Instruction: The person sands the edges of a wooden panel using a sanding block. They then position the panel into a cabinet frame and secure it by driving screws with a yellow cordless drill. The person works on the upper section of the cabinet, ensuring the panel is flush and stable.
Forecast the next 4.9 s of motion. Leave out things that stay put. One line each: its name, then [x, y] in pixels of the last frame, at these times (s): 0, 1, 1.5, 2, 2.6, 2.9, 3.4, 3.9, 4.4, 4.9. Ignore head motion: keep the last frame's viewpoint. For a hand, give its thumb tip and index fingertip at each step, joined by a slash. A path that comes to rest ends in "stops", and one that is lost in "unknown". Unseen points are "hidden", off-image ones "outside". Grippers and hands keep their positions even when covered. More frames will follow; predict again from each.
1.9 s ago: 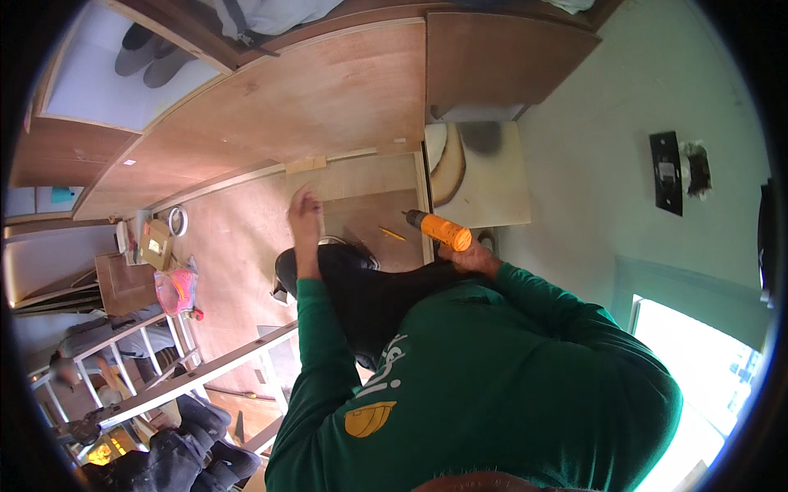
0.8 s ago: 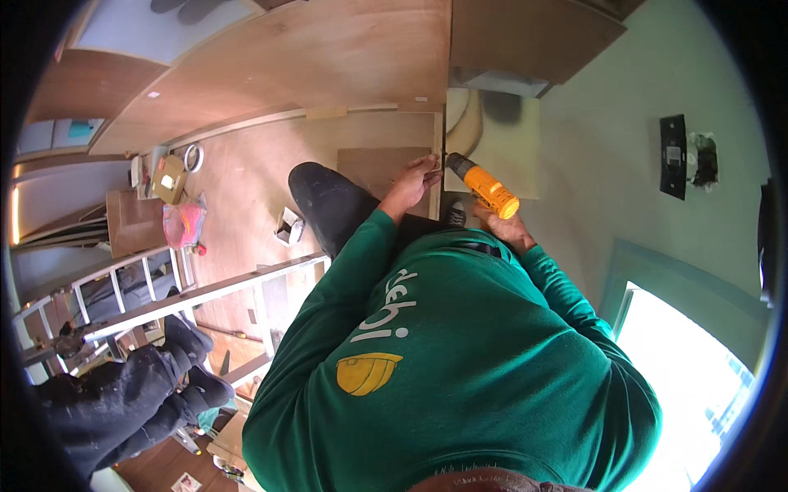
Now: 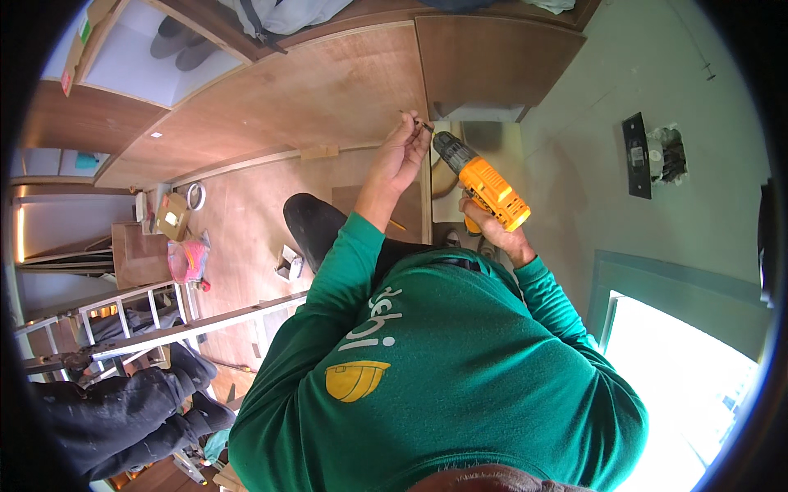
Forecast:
yellow cordless drill: [481, 182] [448, 166] [419, 159] [415, 152] [419, 146] [418, 149] [420, 143] [410, 136] stops
small dark screw: [417, 119] [414, 82] [406, 88] [402, 83] [404, 72] stops
left hand: [402, 116]/[413, 116] [413, 83]/[423, 85] [405, 93]/[411, 99] [404, 84]/[407, 90] [403, 73]/[407, 84] [399, 82]/[400, 91] [405, 72]/[409, 84] [402, 67]/[405, 79] [404, 65]/[409, 77] [399, 59]/[408, 62]
right hand: [465, 207]/[464, 196] [443, 178]/[450, 159] [413, 173]/[426, 154] [407, 165]/[422, 148] [411, 155]/[420, 141] [411, 157]/[415, 146] [411, 154]/[422, 139] [403, 150]/[419, 133] stops

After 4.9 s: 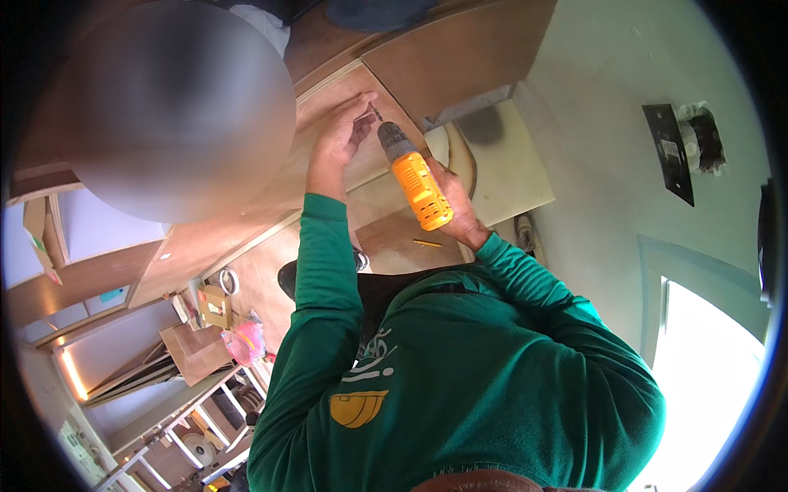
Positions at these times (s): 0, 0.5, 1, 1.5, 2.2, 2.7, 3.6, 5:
yellow cordless drill: [416, 180] [403, 190] [422, 182] [451, 166] [434, 153] [451, 148] [425, 173] [430, 173]
small dark screw: [371, 106] [362, 115] [376, 107] [390, 99] [382, 89] [380, 94] [378, 103] [379, 103]
left hand: [363, 98]/[373, 96] [360, 102]/[366, 98] [365, 95]/[374, 91] [379, 85]/[390, 84] [378, 79]/[387, 78] [385, 87]/[396, 85] [372, 96]/[381, 91] [368, 94]/[378, 91]
right hand: [413, 194]/[421, 171] [407, 204]/[412, 177] [423, 174]/[414, 170] [433, 182]/[438, 173] [421, 179]/[424, 158] [433, 175]/[437, 167] [415, 190]/[418, 170] [421, 192]/[422, 170]

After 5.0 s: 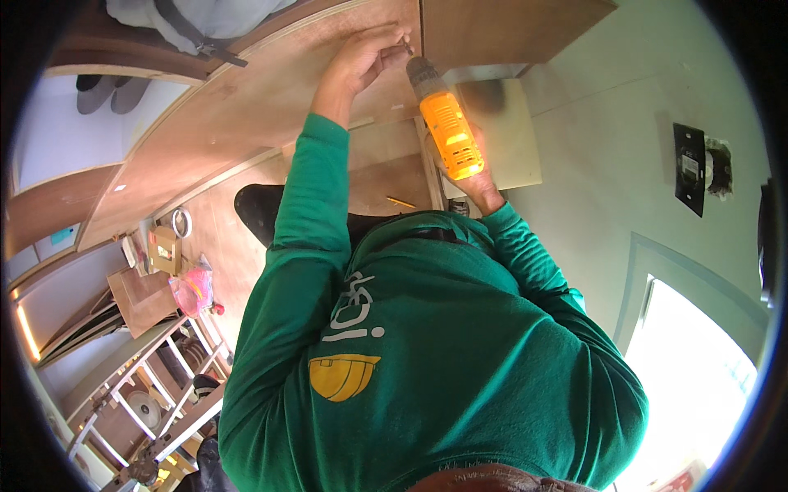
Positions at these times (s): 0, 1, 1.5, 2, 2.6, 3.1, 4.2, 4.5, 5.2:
yellow cordless drill: [447, 123] [440, 129] [438, 136] [436, 134] [437, 128] [436, 129] [433, 127] [432, 126] [427, 111]
left hand: [398, 29]/[407, 30] [390, 32]/[401, 36] [392, 31]/[401, 35] [393, 31]/[399, 35] [394, 28]/[402, 33] [412, 68]/[408, 60] [446, 100]/[437, 93] [446, 100]/[429, 86] [425, 79]/[436, 75]
right hand: [431, 141]/[439, 118] [426, 142]/[434, 122] [423, 143]/[435, 129] [421, 142]/[431, 125] [419, 137]/[428, 120] [419, 135]/[429, 118] [420, 136]/[427, 118] [420, 137]/[431, 115] [435, 116]/[441, 89]

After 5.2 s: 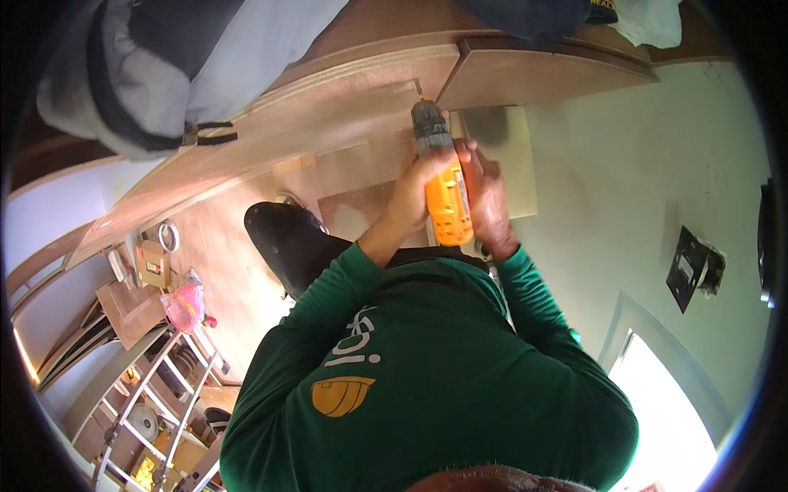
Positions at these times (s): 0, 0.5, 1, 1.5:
yellow cordless drill: [443, 178] [467, 258] [476, 281] [478, 264]
left hand: [447, 151]/[456, 138] [359, 233]/[363, 230] [351, 211]/[347, 204] [294, 291]/[294, 292]
right hand: [449, 178]/[457, 150] [470, 267]/[470, 250] [484, 288]/[478, 274] [483, 274]/[480, 262]

